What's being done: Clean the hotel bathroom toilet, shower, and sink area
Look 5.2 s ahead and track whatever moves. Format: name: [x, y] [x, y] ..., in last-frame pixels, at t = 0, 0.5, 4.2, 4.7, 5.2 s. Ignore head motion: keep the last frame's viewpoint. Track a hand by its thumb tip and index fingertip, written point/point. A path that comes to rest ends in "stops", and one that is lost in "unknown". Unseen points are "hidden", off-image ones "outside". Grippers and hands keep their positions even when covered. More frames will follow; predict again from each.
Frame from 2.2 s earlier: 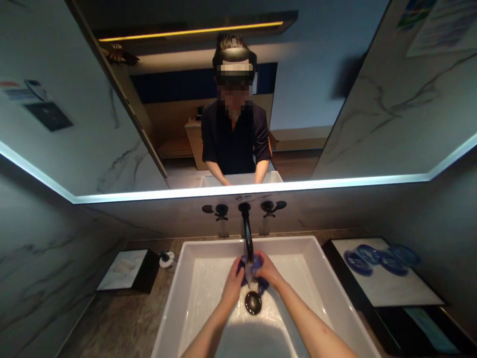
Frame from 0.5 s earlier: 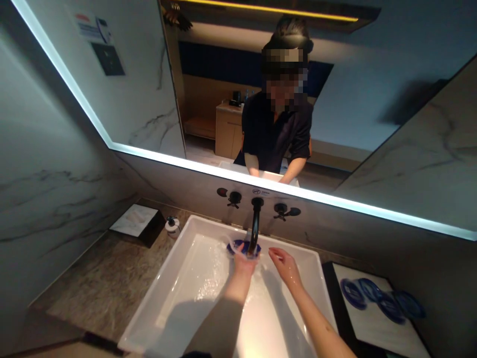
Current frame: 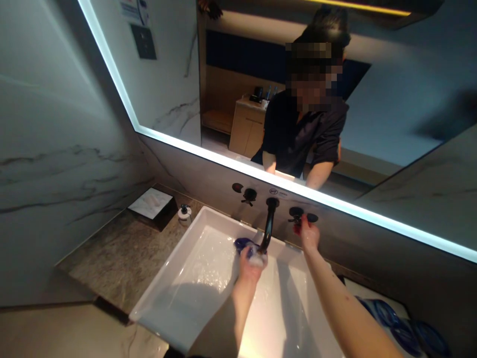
blue cleaning cloth: [249, 250] [247, 257] hidden hidden [256, 327]
right hand: [303, 215]/[298, 222] [301, 218]/[292, 217] [257, 310]/[255, 305] [250, 315]/[248, 312] [247, 304]/[249, 324]

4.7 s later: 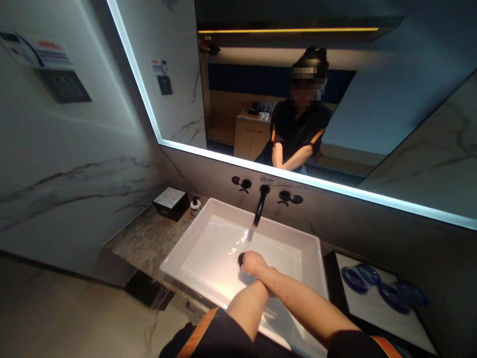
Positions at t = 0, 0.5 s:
right hand: [246, 267]/[245, 267] [242, 255]/[244, 268]

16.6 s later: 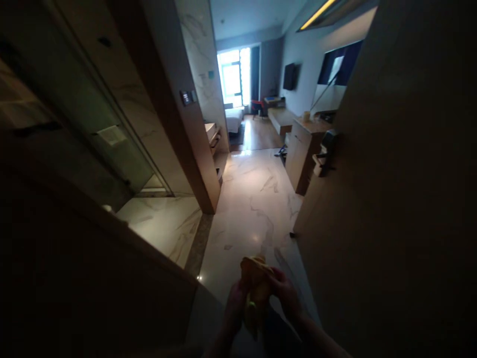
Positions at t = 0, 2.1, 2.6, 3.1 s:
yellow cloth: [256, 288] [206, 118] [202, 125] [202, 126]
black cross-shaped faucet handle: hidden [195, 109] [189, 120] [189, 121]
left hand: [254, 279]/[256, 279] [203, 116]/[201, 118] [198, 124]/[198, 126] [197, 125]/[196, 127]
right hand: [265, 275]/[262, 272] [206, 114]/[206, 116] [188, 119]/[190, 121] [194, 123]/[195, 125]

